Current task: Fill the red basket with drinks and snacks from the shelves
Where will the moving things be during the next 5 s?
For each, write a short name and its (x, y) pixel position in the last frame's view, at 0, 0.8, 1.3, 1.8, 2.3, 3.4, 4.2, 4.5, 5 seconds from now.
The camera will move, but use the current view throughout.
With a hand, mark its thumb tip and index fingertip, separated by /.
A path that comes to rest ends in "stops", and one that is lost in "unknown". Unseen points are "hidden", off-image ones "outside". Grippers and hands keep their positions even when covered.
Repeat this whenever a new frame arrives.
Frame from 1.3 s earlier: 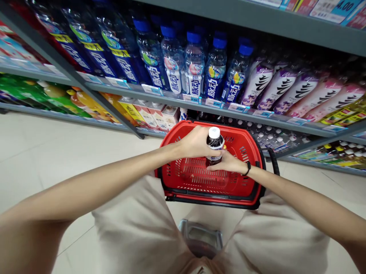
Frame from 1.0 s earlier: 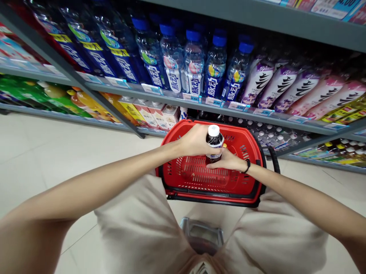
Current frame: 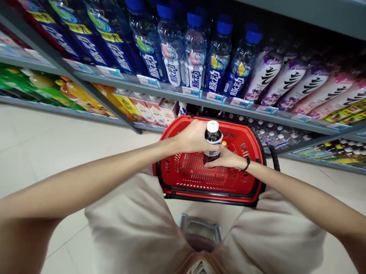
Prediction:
dark oolong tea bottle with white cap: (213, 142) (213, 144) (212, 148) (210, 147) (207, 142) (205, 140) (214, 135) (215, 140) (213, 151)
left hand: (219, 146)/(215, 141) (221, 149)/(216, 142) (225, 142)/(216, 138) (223, 135)/(212, 136) (214, 123)/(207, 127) unknown
right hand: (204, 166)/(201, 153) (206, 167)/(202, 154) (206, 171)/(201, 157) (201, 169)/(200, 154) (203, 156)/(201, 152) (206, 153)/(202, 148) (221, 133)/(208, 144) (220, 136)/(206, 151) (214, 140)/(204, 161)

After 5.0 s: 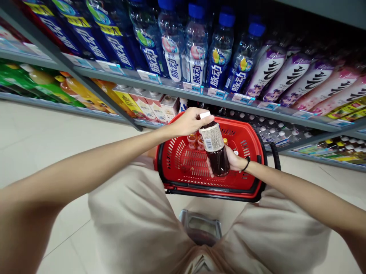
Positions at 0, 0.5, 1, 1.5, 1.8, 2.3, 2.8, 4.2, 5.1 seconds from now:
right hand: (215, 135)/(205, 157) (213, 142)/(204, 159) stops

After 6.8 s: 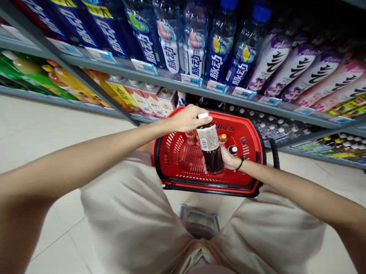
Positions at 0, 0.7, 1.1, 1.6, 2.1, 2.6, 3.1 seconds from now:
dark oolong tea bottle with white cap: (210, 145) (205, 145) (208, 147) (209, 148) (222, 154) (234, 152) (222, 154)
left hand: (214, 119)/(198, 124) (210, 122)/(195, 125) (216, 123)/(199, 124) (215, 119)/(202, 121) (226, 125)/(214, 127) (229, 151)/(224, 144) (222, 152)/(219, 148)
right hand: (213, 137)/(200, 150) (208, 141)/(198, 145) (206, 143)/(201, 145) (206, 140)/(203, 154) (214, 147)/(215, 172) (223, 146)/(226, 150) (231, 154)/(234, 154)

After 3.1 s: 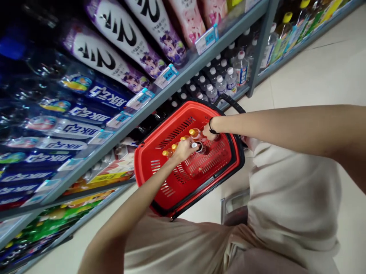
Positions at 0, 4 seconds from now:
dark oolong tea bottle with white cap: (200, 148) (145, 172)
left hand: (198, 145)/(193, 146) (132, 177)/(132, 160)
right hand: (206, 140)/(208, 138) (129, 142)/(143, 150)

